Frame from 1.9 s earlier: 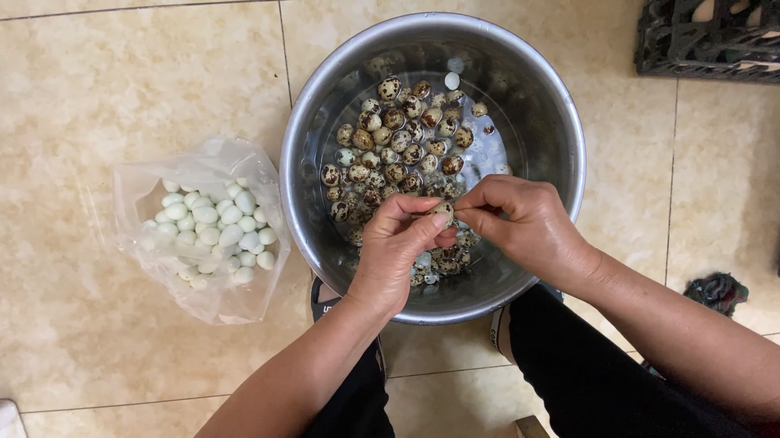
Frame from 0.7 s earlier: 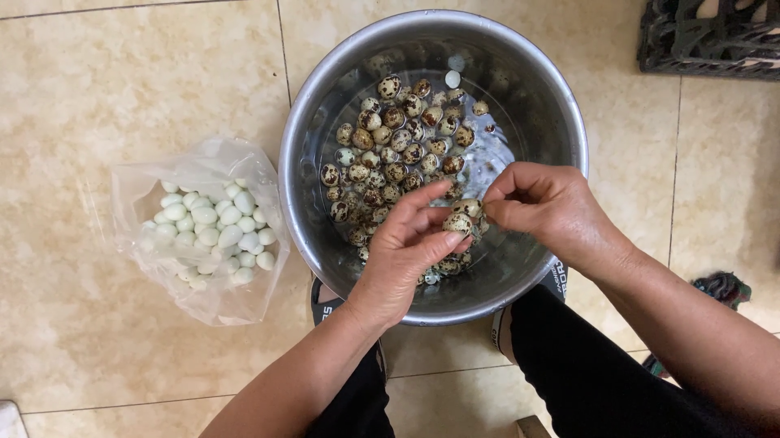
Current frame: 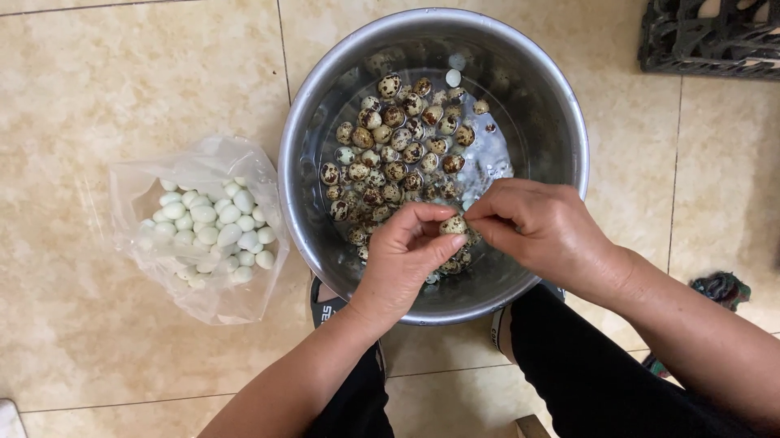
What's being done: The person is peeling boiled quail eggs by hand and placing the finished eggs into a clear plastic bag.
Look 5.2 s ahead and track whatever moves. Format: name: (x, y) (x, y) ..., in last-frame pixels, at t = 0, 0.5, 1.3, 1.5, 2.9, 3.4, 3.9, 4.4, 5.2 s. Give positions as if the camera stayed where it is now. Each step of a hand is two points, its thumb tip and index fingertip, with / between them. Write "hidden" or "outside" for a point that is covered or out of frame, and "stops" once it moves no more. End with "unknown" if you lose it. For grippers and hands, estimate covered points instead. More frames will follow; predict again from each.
right hand: (476, 221)/(475, 221) (474, 217)/(477, 224) (474, 224)/(472, 226) (472, 221)/(479, 233) (477, 232)/(474, 233) (493, 228)/(485, 230) (498, 219)/(496, 208) (490, 225)/(485, 226) (499, 233)/(497, 230)

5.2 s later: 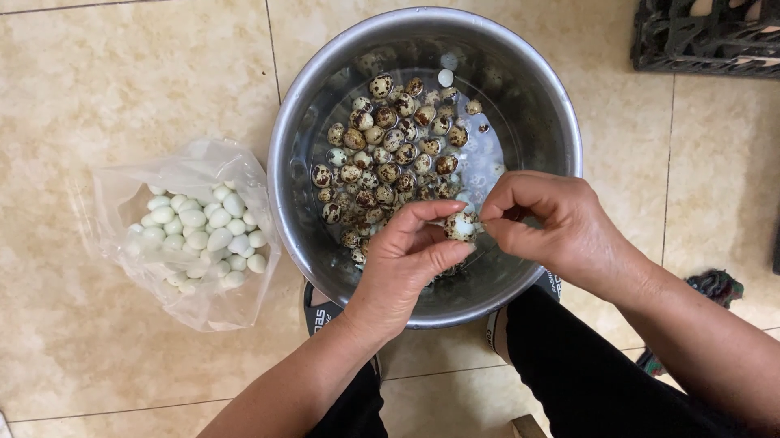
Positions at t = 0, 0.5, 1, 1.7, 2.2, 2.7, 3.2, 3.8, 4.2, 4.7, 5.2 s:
quail egg: (459, 226) (457, 228) (460, 233) (459, 233) (463, 237) (453, 238) (443, 231) (447, 235) stops
left hand: (465, 249)/(459, 210) (462, 247)/(453, 214) (467, 252)/(451, 223) (471, 253)/(454, 224) (471, 258)/(462, 227) (460, 260)/(455, 220) (454, 249)/(444, 221) (458, 249)/(448, 222) (453, 244)/(449, 212) (462, 247)/(450, 211) (465, 251)/(446, 219)
right hand: (494, 231)/(492, 229) (484, 218)/(479, 219) (484, 218)/(484, 226) (484, 217)/(483, 227) (487, 213)/(488, 223) (464, 231)/(467, 226) (464, 227)/(461, 226) (467, 233)/(466, 234) (480, 229)/(476, 230) (479, 224)/(476, 215) (472, 224)/(471, 226)

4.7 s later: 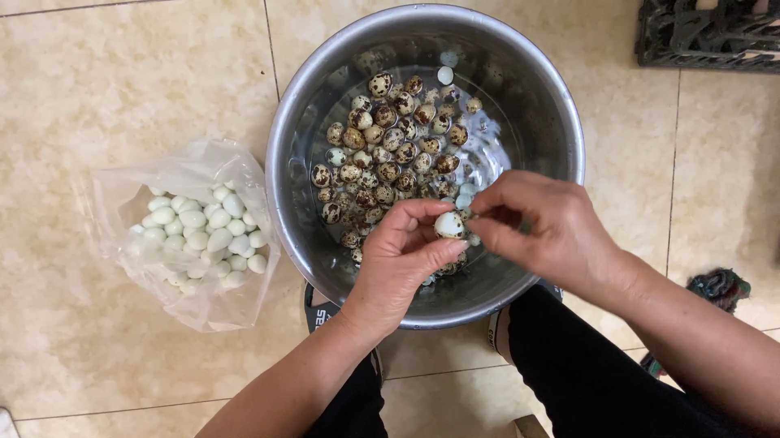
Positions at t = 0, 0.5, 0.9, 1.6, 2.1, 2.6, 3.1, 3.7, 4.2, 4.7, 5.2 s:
quail egg: (450, 226) (451, 231) (452, 230) (461, 234) (454, 232) (456, 234) (460, 231) (444, 224) (449, 226) (452, 233) (459, 243)
left hand: (463, 246)/(451, 210) (466, 250)/(448, 217) (467, 250)/(448, 218) (464, 251)/(459, 212) (462, 249)/(452, 220) (467, 252)/(453, 226) (458, 246)/(455, 216) (441, 230)/(441, 206) (450, 239)/(449, 214) (465, 249)/(456, 220) (469, 252)/(466, 233)
right hand: (481, 223)/(478, 214) (473, 222)/(472, 225) (475, 220)/(474, 225) (499, 213)/(499, 208) (481, 228)/(479, 225) (483, 226)/(480, 228) (496, 219)/(493, 218) (505, 224)/(502, 221) (486, 232)/(485, 228) (476, 238)/(476, 232) (483, 237)/(479, 238)

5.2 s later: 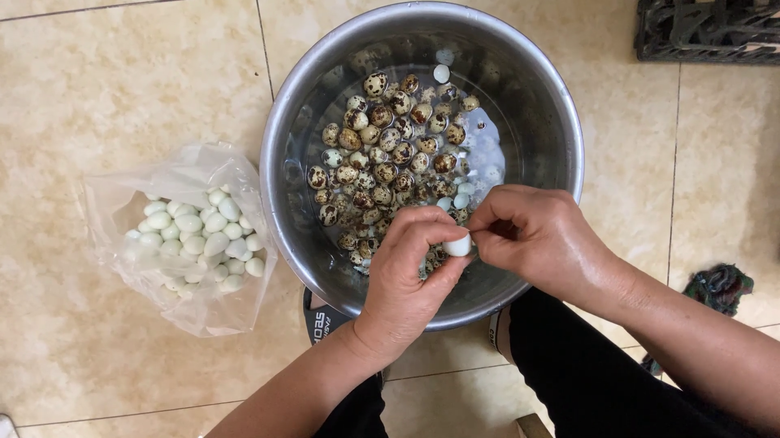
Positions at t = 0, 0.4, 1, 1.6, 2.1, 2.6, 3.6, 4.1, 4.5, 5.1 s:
quail egg: (457, 243) (453, 233) (455, 233) (457, 235) (460, 237) (450, 233) (453, 240) (453, 238) (440, 228) (439, 221)
left hand: (467, 252)/(464, 233) (459, 247)/(452, 218) (463, 248)/(454, 220) (466, 252)/(454, 226) (467, 252)/(457, 222) (456, 245)/(449, 222) (462, 253)/(454, 228) (453, 247)/(453, 218) (430, 234)/(434, 214) (422, 222)/(432, 204)
right hand: (480, 237)/(477, 238) (496, 230)/(490, 226) (485, 222)/(479, 226) (483, 223)/(481, 230) (488, 226)/(487, 236) (494, 227)/(491, 234) (488, 234)/(482, 238) (507, 223)/(504, 224) (516, 228)/(519, 232) (491, 231)/(485, 217)

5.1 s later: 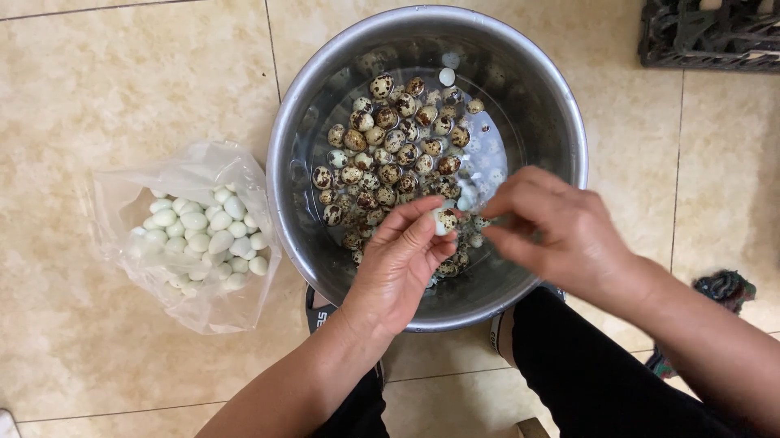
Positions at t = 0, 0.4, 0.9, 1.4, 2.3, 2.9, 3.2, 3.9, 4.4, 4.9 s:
quail egg: (444, 221) (453, 232) (456, 234) (459, 236) (460, 242) (464, 235) (453, 226) (255, 229) hidden hidden
left hand: (427, 222)/(437, 204) (441, 233)/(442, 223) (450, 242)/(445, 229) (464, 253)/(449, 230) (473, 261)/(455, 237) (465, 250)/(459, 217) (439, 231)/(444, 194) (223, 234)/(231, 213) (422, 271)/(433, 241) (438, 243)/(429, 218)
right hand: (496, 232)/(490, 218) (484, 240)/(475, 222) (488, 243)/(478, 226) (492, 243)/(480, 229) (493, 242)/(488, 235) (505, 233)/(498, 227) (520, 216)/(514, 212) (491, 243)/(501, 230) (494, 191)/(501, 186) (461, 239)/(462, 214)

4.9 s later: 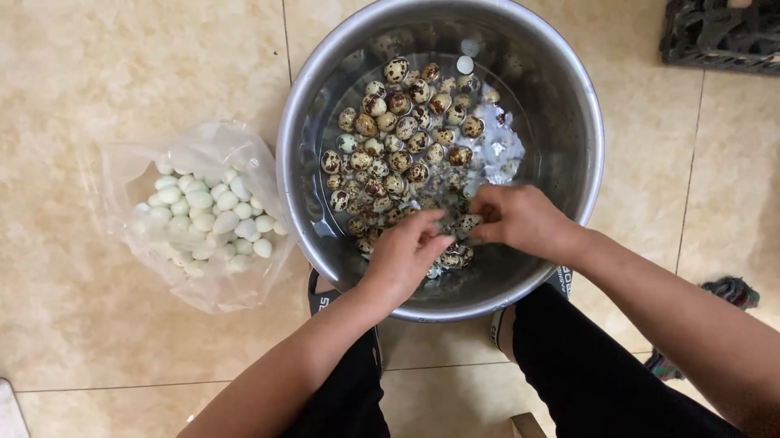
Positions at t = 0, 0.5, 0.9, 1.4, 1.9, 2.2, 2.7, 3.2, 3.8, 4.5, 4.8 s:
quail egg: (467, 225) (462, 230) (463, 232) (464, 220) (461, 226) (462, 230) (463, 226) (460, 239) (458, 239) (461, 226) (459, 234)
left hand: (452, 240)/(442, 214) (454, 228)/(455, 219) (454, 223)/(455, 221) (457, 224)/(458, 214) (459, 226)/(462, 220) (463, 229)/(458, 217) (471, 236)/(463, 219) (470, 254)/(460, 232) (467, 254)/(464, 229) (468, 243)/(469, 209) (469, 245)/(469, 217)
right hand: (473, 237)/(476, 210) (459, 247)/(465, 221) (469, 232)/(465, 219) (485, 209)/(475, 198) (479, 221)/(474, 216) (479, 223)/(473, 213) (482, 223)/(479, 219) (477, 234)/(486, 238) (474, 233)/(491, 246) (495, 227)/(492, 222) (487, 230)/(483, 230)

